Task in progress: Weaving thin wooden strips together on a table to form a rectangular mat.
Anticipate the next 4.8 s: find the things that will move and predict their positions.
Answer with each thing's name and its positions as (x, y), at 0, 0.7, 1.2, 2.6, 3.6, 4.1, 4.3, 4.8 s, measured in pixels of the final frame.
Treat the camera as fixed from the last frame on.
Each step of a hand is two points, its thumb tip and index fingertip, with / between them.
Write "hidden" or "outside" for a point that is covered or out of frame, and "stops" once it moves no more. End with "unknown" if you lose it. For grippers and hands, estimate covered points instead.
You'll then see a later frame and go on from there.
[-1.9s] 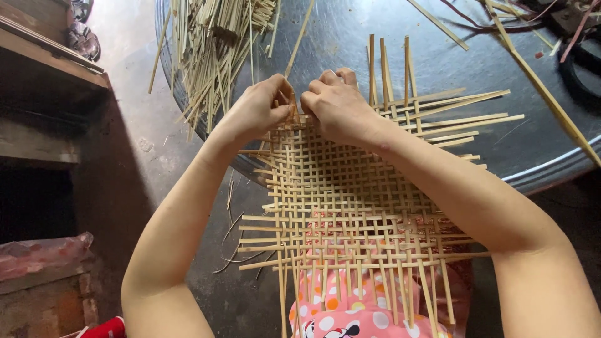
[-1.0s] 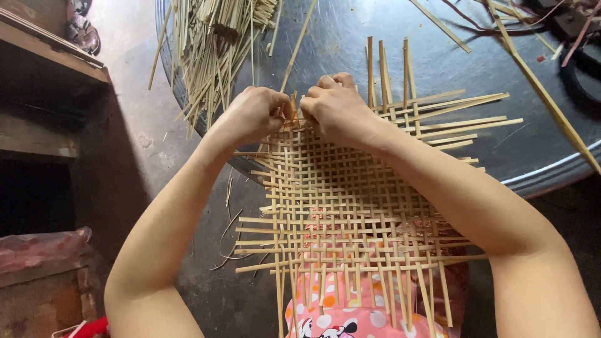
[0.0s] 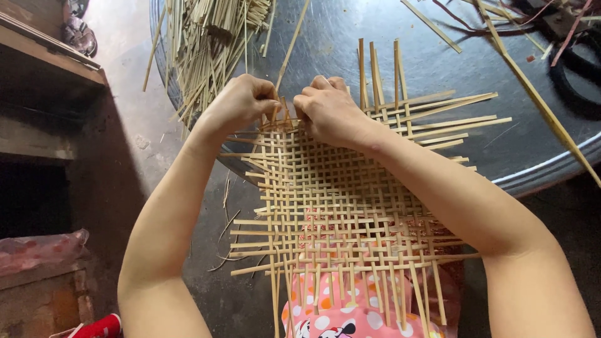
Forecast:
left hand: (280, 108)/(279, 113) (280, 118)/(277, 112) (271, 109)/(265, 115) (297, 119)/(300, 117) (286, 121)/(290, 121) (282, 117)/(286, 119) stops
right hand: (300, 121)/(305, 119) (304, 125)/(307, 118) (304, 126)/(306, 117) (312, 109)/(311, 112) (309, 102)/(301, 102) (317, 113)/(310, 116) (318, 114)/(313, 117) (312, 115)/(315, 108)

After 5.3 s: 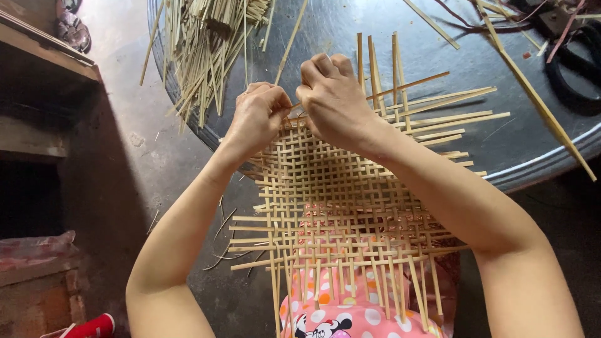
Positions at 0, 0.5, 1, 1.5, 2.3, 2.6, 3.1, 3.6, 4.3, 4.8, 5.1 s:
left hand: (284, 110)/(286, 112) (282, 111)/(287, 113) (285, 111)/(288, 114) (283, 110)/(285, 112) (290, 102)/(286, 111) (289, 105)/(288, 110) (280, 119)/(280, 100) (207, 123)/(210, 115) (269, 128)/(272, 124) (270, 127)/(281, 121) (272, 133)/(279, 126)
right hand: (311, 107)/(312, 97) (300, 103)/(299, 97) (310, 101)/(297, 100) (306, 103)/(286, 100) (299, 114)/(292, 96) (301, 110)/(300, 106) (308, 110)/(305, 106) (318, 105)/(311, 109) (311, 112)/(313, 110) (311, 110)/(307, 116) (316, 120)/(312, 121)

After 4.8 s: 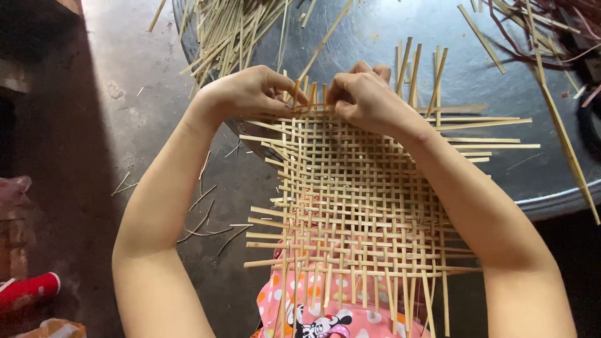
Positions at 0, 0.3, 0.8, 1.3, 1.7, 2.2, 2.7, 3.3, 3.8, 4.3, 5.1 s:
woven bamboo strip mat: (364, 190) (365, 192) (363, 194) (362, 191) (369, 192) (381, 192) (379, 191) (379, 182) (377, 188) (382, 204) (366, 202)
left hand: (295, 114)/(306, 110) (293, 122)/(300, 115) (297, 121)/(304, 116) (269, 81)/(281, 64) (216, 146)/(236, 150) (299, 150)/(286, 115) (295, 138)/(268, 117) (305, 149)/(297, 98) (238, 103)/(219, 60) (218, 232)/(216, 194) (306, 103)/(310, 101)
right hand: (338, 103)/(332, 109) (339, 115)/(335, 114) (333, 121)/(335, 115) (331, 115)/(336, 114) (383, 129)/(385, 106) (372, 220)/(356, 169) (370, 222)/(356, 170) (371, 221)/(357, 170) (372, 223)/(359, 172) (350, 271)/(340, 219) (341, 99)/(332, 83)

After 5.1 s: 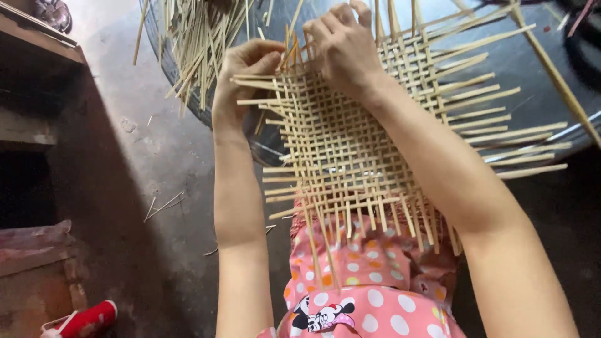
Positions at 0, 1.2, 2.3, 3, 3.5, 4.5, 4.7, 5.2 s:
left hand: (279, 56)/(284, 53) (274, 57)/(280, 59) (272, 52)/(276, 48) (265, 56)/(272, 50) (283, 55)/(282, 63) (282, 54)/(285, 59) (279, 46)/(276, 56) (273, 48)/(277, 31)
right hand: (318, 41)/(306, 29) (322, 52)/(312, 54) (313, 64)/(312, 56) (310, 80)/(303, 58) (302, 90)/(303, 58) (307, 90)/(306, 58) stops

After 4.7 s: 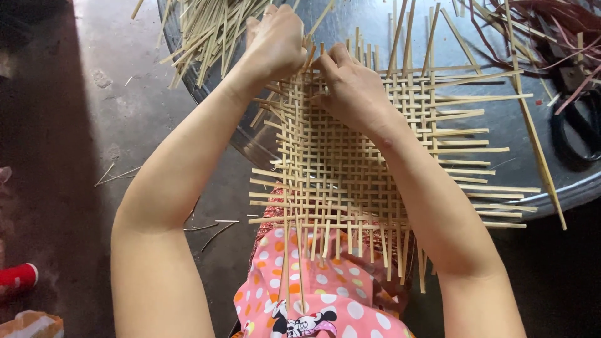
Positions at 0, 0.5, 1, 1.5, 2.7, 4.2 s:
left hand: (297, 48)/(291, 57) (291, 49)/(299, 32) (314, 53)/(307, 46) (304, 56)/(301, 42) (235, 43)/(226, 69) (281, 69)/(291, 61)

